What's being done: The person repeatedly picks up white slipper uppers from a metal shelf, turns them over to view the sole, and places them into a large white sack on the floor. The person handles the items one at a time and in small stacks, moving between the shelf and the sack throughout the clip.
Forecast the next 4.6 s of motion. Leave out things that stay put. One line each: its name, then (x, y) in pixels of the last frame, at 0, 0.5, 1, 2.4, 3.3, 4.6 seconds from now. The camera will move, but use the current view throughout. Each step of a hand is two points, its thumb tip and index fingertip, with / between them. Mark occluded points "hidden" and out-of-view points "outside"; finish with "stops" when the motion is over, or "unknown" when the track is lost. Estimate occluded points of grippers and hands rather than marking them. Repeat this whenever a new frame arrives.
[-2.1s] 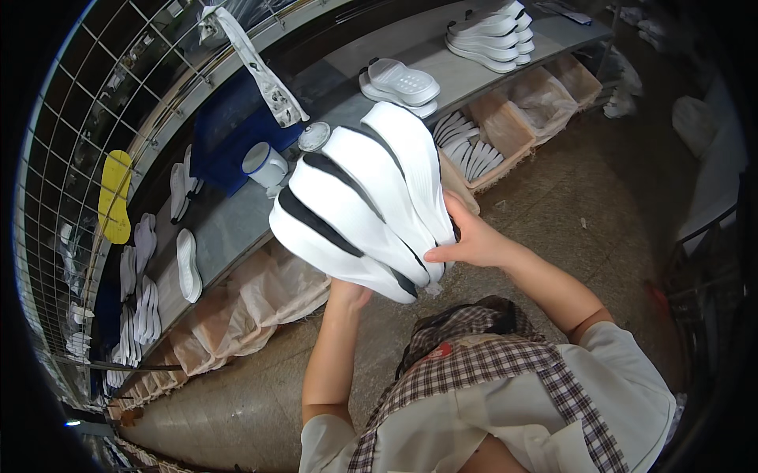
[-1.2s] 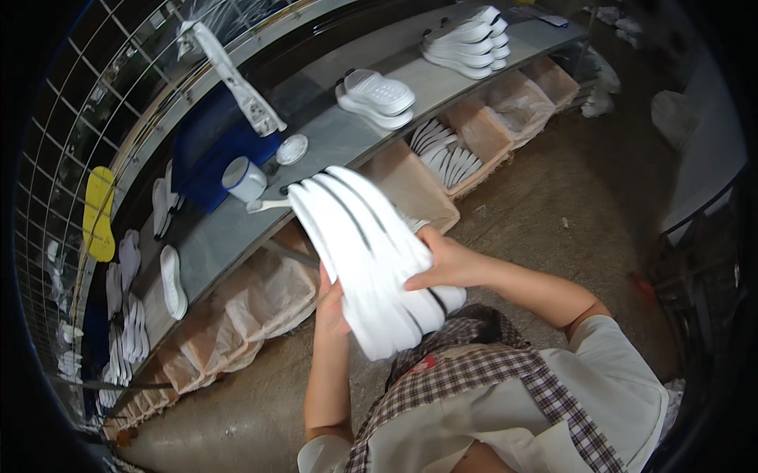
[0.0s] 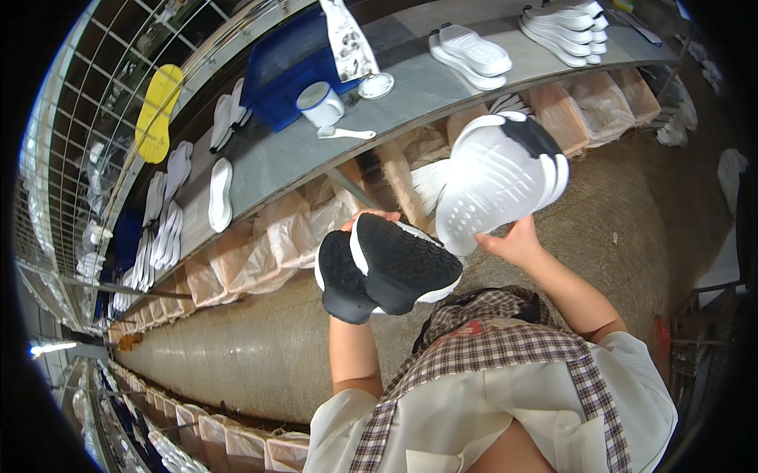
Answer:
stack of three white and black soles: (500, 180) (507, 182) (531, 207) (341, 289) (321, 288) (298, 345)
white soles with black tread: (385, 267) (341, 250) (292, 161) (298, 149) stops
left hand: (372, 237)/(381, 218) (339, 251)/(344, 218) (274, 165)/(284, 161) (320, 296)/(327, 276) (301, 296)/(308, 275) (285, 357)/(287, 334)
right hand: (477, 238)/(493, 188) (482, 237)/(498, 192) (510, 252)/(540, 213) (466, 312)/(465, 313) (466, 308)/(469, 304) (278, 126)/(278, 127)

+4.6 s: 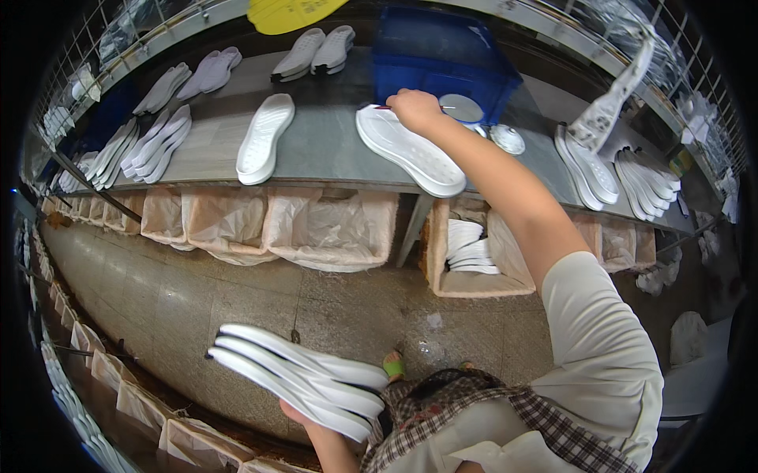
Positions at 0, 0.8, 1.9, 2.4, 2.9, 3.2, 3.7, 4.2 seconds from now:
stack of three white and black soles: (303, 378) (296, 356) (540, 291) (574, 324) (572, 330) (605, 332) (605, 335) (590, 307)
small red marker: (381, 108) (405, 133) hidden hidden hidden hidden hidden hidden
left hand: (279, 387)/(291, 360) (275, 373)/(289, 338) (527, 327)/(529, 280) (558, 306)/(567, 274) (566, 291)/(574, 272) (564, 339)/(604, 308) (562, 338)/(595, 297) (553, 300)/(562, 278)
right hand: (399, 108)/(395, 108) (413, 153)/(407, 154) (571, 336)/(597, 285) (549, 355)/(621, 301) (545, 347)/(616, 305) (593, 343)/(618, 322) (599, 355)/(621, 319) (634, 345)/(639, 289)

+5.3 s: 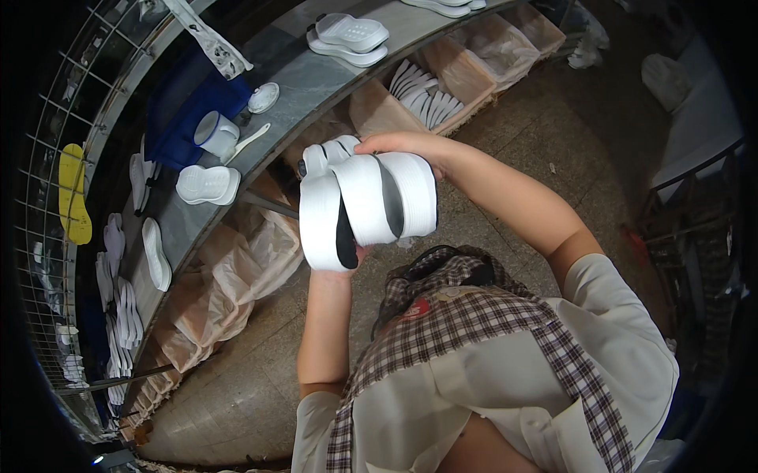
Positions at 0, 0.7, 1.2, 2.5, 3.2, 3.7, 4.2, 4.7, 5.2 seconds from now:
stack of three white and black soles: (365, 201) (350, 164) (364, 155) (346, 156) (334, 160) (315, 196) (393, 132) (389, 163) (407, 149)
left hand: (315, 195)/(344, 180) (259, 182)/(294, 168) (227, 201)/(277, 162) (244, 217)/(280, 179) (300, 205)/(273, 185) (285, 201)/(313, 185) (262, 224)/(300, 190) (293, 191)/(323, 162) (286, 186)/(318, 161)
right hand: (355, 147)/(346, 159) (367, 148)/(345, 149) (385, 134)/(362, 140) (391, 148)/(336, 135) (359, 170)/(335, 138) (359, 194)/(334, 163) (449, 125)/(393, 128) (439, 163)/(386, 166) (464, 158)/(416, 155)

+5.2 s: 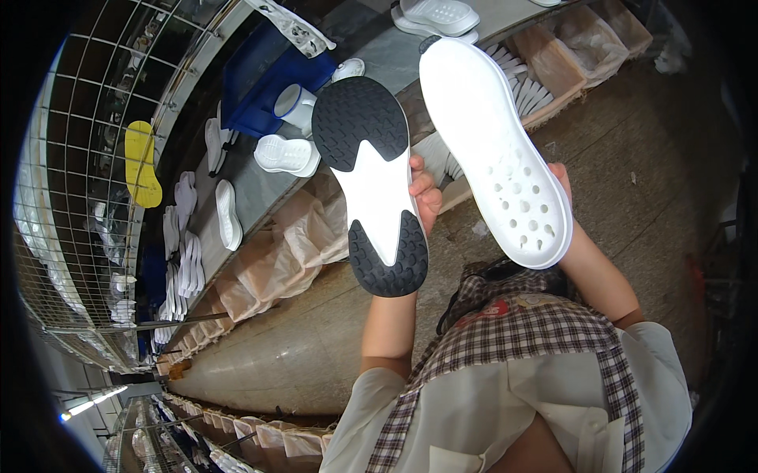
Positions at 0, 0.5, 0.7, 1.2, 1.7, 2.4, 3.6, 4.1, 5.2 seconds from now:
stack of three white and black soles: (494, 151) (491, 155) (453, 181) (402, 227) (385, 257) (496, 170) (460, 54) hidden (458, 75)
stack of two white soles: (437, 18) (437, 18) (437, 18) (437, 18) (442, 21) (586, 69) (531, 109) (533, 90) (457, 59)
left hand: (368, 173)/(402, 152) (373, 178)/(400, 160) (424, 176)/(445, 164) (386, 225)/(406, 208) (361, 258)/(372, 241) (480, 159)/(489, 157) (469, 62)/(459, 43) (495, 62)/(483, 49) (459, 72)/(450, 52)
right hand: (549, 168)/(502, 157) (546, 173)/(493, 166) (511, 199)/(480, 167) (479, 72)/(483, 70) (462, 19)/(478, 28) (632, 124)/(612, 116) (566, 121)/(570, 134) (552, 105)/(568, 108) (564, 118)/(565, 114)

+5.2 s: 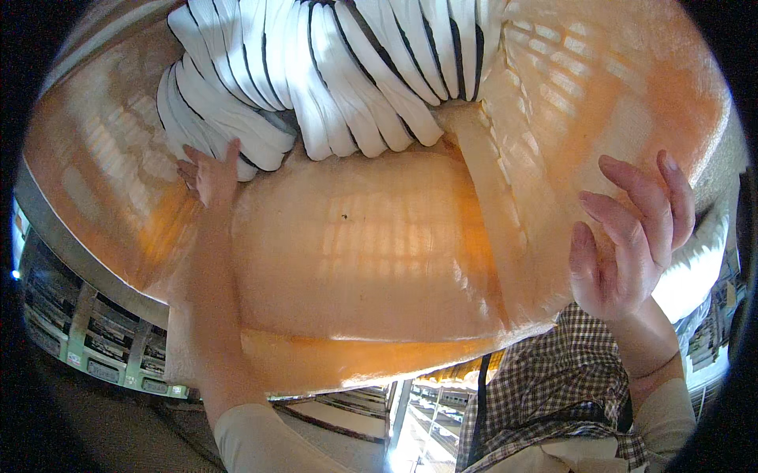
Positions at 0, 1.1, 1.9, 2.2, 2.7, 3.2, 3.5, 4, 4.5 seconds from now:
stack of three white and black soles: (231, 124) (379, 470) hidden hidden hidden hidden hidden hidden hidden
white soles with black tread: (334, 442) (334, 442) (356, 462) outside outside outside outside stops
left hand: (225, 138)/(179, 144) (415, 463)/outside (387, 456)/(375, 459) (412, 467)/(404, 472) (419, 471)/(409, 471) (417, 471)/outside outside outside outside
right hand: (593, 221)/(596, 199) (618, 342)/(629, 326) (414, 455)/(404, 449) outside outside outside outside outside outside

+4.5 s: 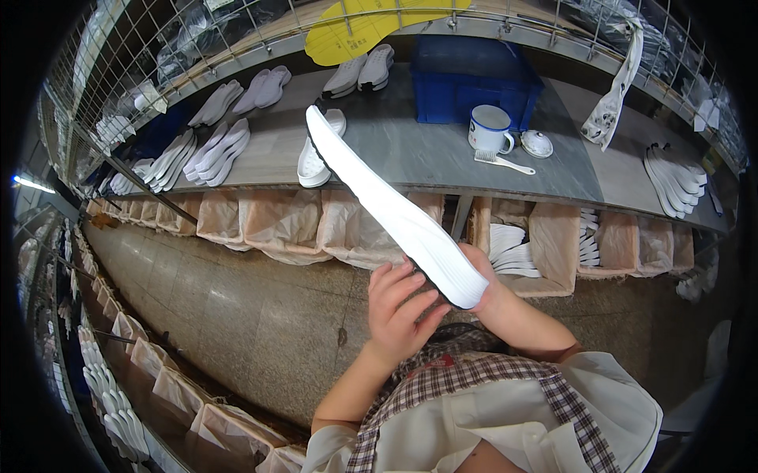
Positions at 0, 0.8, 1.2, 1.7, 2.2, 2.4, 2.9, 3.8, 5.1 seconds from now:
white soles with black tread: (397, 213) (450, 183) (464, 177) (475, 166) (465, 156) (458, 157) stops
pair of white soles with black toe tips: (375, 67) (375, 67) (375, 67) (375, 67) (375, 67) (375, 67) (375, 67) (375, 84) (189, 245)
left hand: (448, 307)/(433, 294) (426, 313)/(423, 309) (438, 307)/(439, 303) (450, 304)/(453, 298) (413, 315)/(417, 301) (360, 319)/(363, 302) (290, 321)/(286, 305) (261, 274)/(260, 260) (210, 245)/(216, 242)
right hand: (448, 247)/(415, 250) (467, 237)/(428, 244) (459, 235)/(466, 250) (495, 205)/(468, 214) (496, 171)/(494, 170) (519, 169)/(526, 163) (386, 135)/(398, 126) (409, 83)/(399, 84) (176, 225)/(175, 226)

